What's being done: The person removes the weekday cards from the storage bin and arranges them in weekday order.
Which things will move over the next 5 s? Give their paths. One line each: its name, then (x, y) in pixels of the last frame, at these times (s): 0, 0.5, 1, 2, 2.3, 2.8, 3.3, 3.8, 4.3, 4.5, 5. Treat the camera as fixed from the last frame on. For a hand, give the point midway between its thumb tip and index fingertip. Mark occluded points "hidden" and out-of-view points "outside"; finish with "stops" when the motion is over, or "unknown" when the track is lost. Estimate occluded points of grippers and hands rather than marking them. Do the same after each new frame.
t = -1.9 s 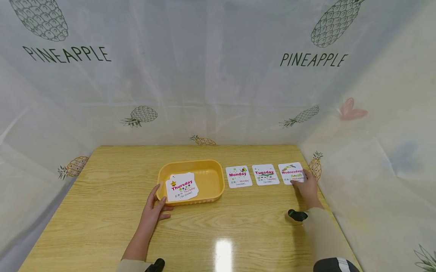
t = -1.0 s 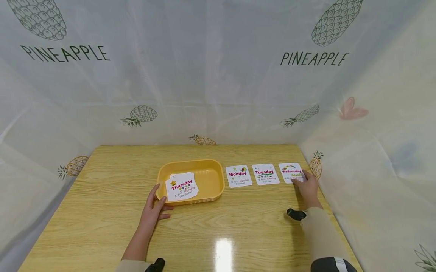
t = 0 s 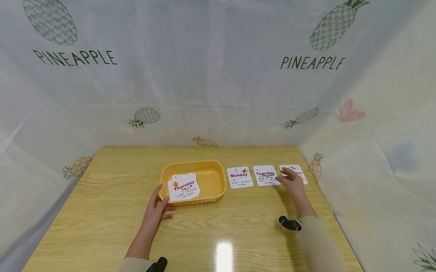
right hand: (282, 174) (259, 178) (240, 178) (201, 184) (195, 185) (192, 186) (192, 189) (190, 187) (190, 186) (192, 186) (193, 189)

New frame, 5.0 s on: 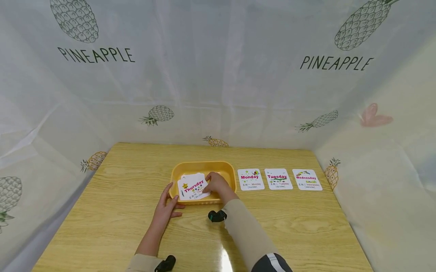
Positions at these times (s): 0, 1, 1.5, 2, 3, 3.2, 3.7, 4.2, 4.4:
white Thursday card: (195, 187) (196, 184) (200, 179) (210, 177) (233, 186) (239, 188) (251, 194) (254, 202) (256, 204)
right hand: (204, 189) (204, 187) (210, 180) (222, 179) (244, 195) (250, 199) (263, 205) (266, 210) (268, 212)

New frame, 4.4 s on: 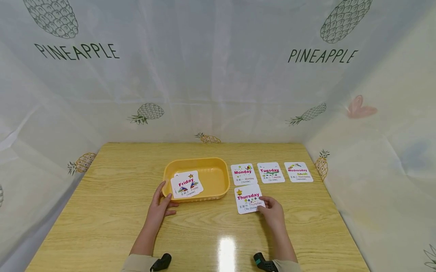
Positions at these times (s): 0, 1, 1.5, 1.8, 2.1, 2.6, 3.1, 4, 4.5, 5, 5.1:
right hand: (261, 206) (260, 205) (261, 206) (261, 207) (260, 207) (261, 207) (260, 203) (218, 184) (200, 184) (195, 183) (194, 184)

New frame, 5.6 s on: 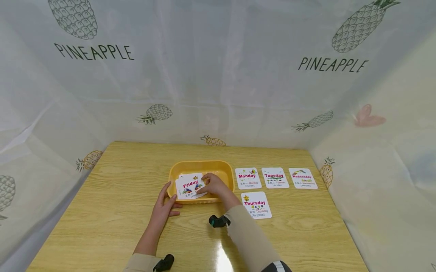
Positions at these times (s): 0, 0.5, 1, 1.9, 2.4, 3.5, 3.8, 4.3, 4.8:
white Friday card: (191, 186) (191, 186) (191, 187) (189, 185) (187, 184) (202, 178) (209, 180) (226, 183) (243, 192)
right hand: (198, 188) (201, 188) (203, 190) (201, 190) (200, 190) (215, 183) (223, 184) (241, 187) (257, 196)

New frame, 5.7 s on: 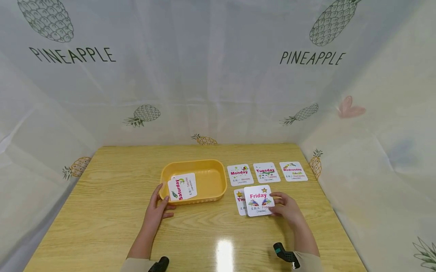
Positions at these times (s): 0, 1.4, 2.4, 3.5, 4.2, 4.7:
white Friday card: (259, 200) (277, 198) stops
right hand: (272, 204) (290, 203) (285, 201) (284, 200) (285, 200) (261, 185)

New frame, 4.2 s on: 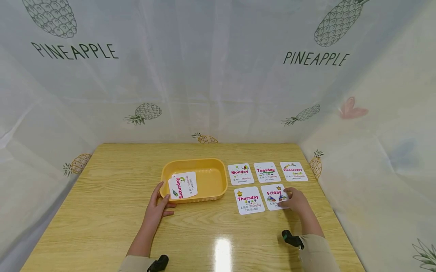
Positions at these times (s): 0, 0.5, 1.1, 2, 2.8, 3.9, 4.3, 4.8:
right hand: (285, 200) (262, 185) (219, 182) (192, 181) (187, 184) (193, 183) (194, 184) (194, 180)

